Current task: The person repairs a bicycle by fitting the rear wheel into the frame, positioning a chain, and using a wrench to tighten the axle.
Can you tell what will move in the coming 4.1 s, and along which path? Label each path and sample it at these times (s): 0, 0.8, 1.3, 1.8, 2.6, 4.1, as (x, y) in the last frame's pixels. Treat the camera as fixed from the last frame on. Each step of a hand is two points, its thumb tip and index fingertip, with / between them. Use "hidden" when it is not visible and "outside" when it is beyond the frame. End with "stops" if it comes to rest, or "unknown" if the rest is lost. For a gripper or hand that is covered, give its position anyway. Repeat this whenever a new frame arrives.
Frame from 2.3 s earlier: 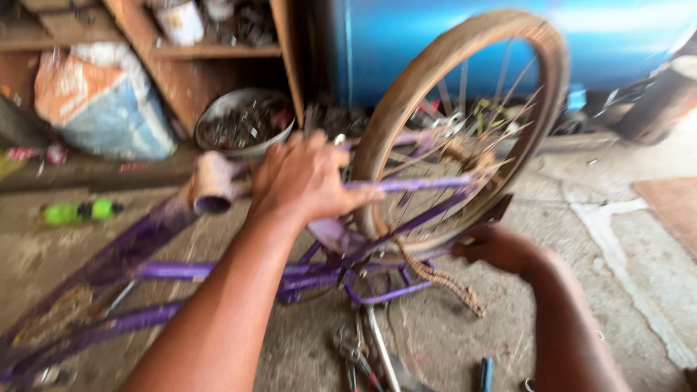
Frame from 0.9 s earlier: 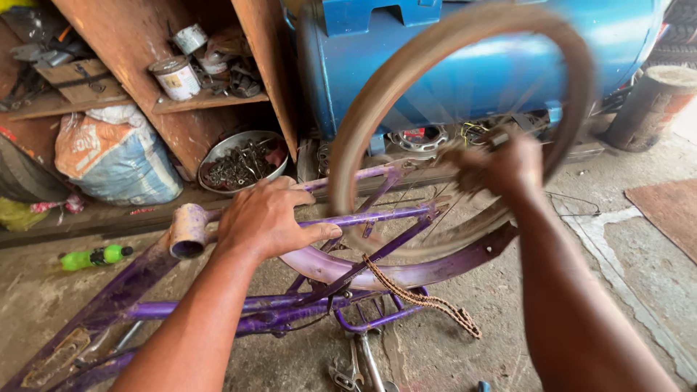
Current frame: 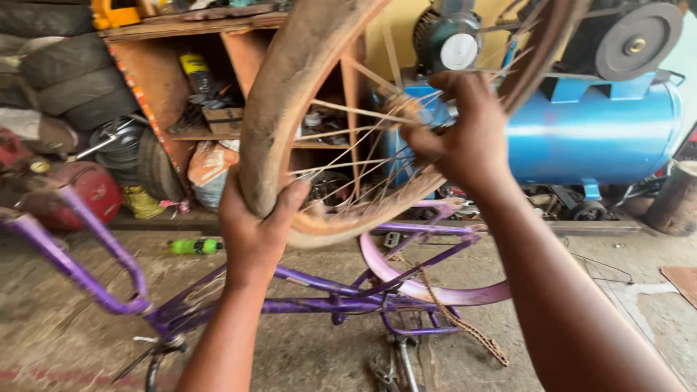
rusty rear bicycle wheel with sprocket: (403, 98) (299, 109) (315, 108) (296, 108) (291, 110) (405, 105)
small silver wrench: hidden (393, 145) (434, 129) (442, 121) (458, 105) hidden
left hand: (304, 186)/(274, 167) (240, 187)/(222, 187) (246, 184)/(225, 181) (237, 183)/(214, 175) (244, 178)/(225, 183) (327, 129)/(327, 124)
right hand: (405, 131)/(438, 84) (351, 157)/(379, 115) (411, 117)/(408, 118) (356, 144)/(374, 116) (429, 101)/(423, 98) outside

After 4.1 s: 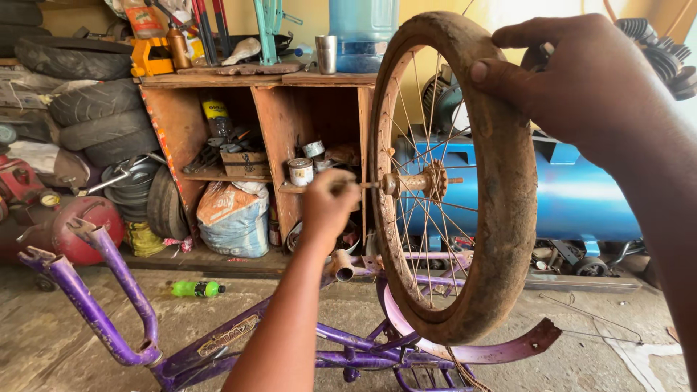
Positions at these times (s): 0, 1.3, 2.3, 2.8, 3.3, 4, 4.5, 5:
rusty rear bicycle wheel with sprocket: (449, 180) (546, 279) (675, 269) (238, 211) outside outside outside outside
left hand: (353, 183)/(353, 178) (553, 305)/(532, 281) (470, 213)/(456, 222) (257, 280)/(279, 310) outside outside outside outside
right hand: (472, 76)/(500, 38) (453, 169)/(473, 154) (667, 250)/outside (316, 173)/(362, 151) unknown

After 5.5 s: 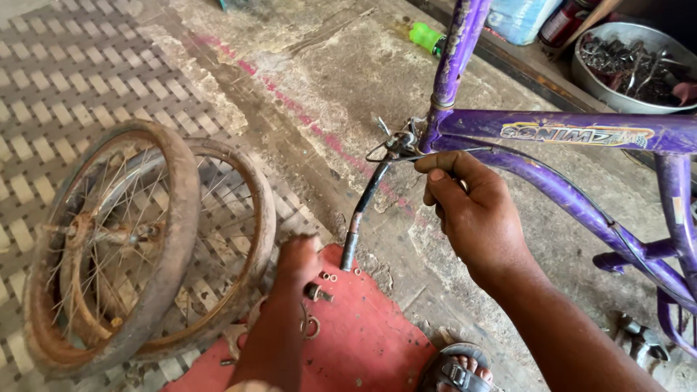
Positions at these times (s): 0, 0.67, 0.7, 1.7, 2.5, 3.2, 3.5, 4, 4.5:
left hand: (319, 252)/(319, 246) (339, 280)/(335, 285) (338, 282)/(334, 285) outside outside outside outside outside outside
right hand: (434, 178)/(419, 171) (405, 200)/(397, 191) (408, 197)/(400, 187) outside outside outside outside outside outside

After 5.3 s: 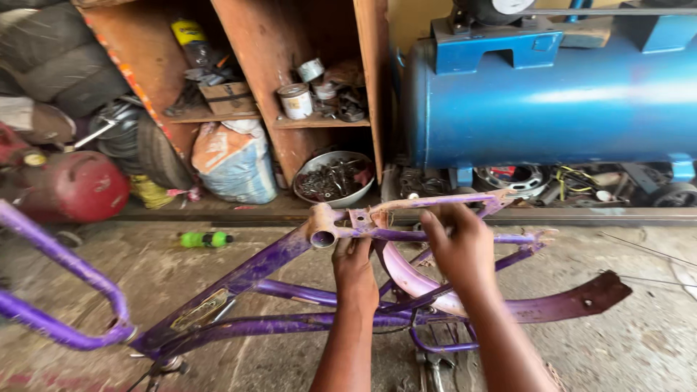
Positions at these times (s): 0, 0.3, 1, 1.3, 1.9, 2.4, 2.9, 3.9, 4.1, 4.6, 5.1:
small silver wrench: hidden hidden hidden hidden hidden (391, 238) hidden hidden hidden hidden (453, 329)
thin silver spanner: hidden hidden hidden hidden hidden hidden (350, 307) (340, 330) (354, 328) (390, 321) hidden
left hand: (368, 229)/(367, 223) (367, 236)/(366, 228) (367, 236)/(365, 225) (366, 236)/(368, 229) (366, 239)/(367, 233) (366, 254)/(379, 249) (349, 306)/(363, 307) (354, 333)/(374, 341) (444, 344)/(455, 345) (387, 333)/(394, 331) (402, 305)/(402, 297)
right hand: (423, 220)/(430, 223) (414, 240)/(430, 235) (385, 252)/(378, 231) (387, 253)/(380, 229) (381, 251)/(378, 229) (391, 206)/(376, 189) (375, 301)/(377, 272) (436, 308)/(444, 301) (435, 327)/(442, 318) (435, 340)/(442, 347) (438, 327)/(439, 324)

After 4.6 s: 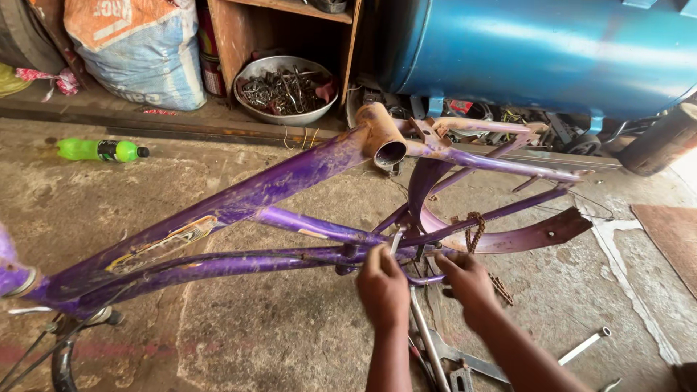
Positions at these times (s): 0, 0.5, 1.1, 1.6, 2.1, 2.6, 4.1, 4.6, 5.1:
left hand: (394, 253)/(397, 251) (404, 224)/(402, 216) (404, 220)/(400, 215) (402, 219)/(398, 216) (400, 219)/(401, 217) (397, 223)/(399, 218) stops
right hand: (438, 256)/(437, 263) (430, 245)/(429, 243) (421, 239)/(422, 232) (422, 239)/(423, 232) (422, 237)/(423, 232) (422, 238)/(422, 232) (423, 238)/(424, 224) stops

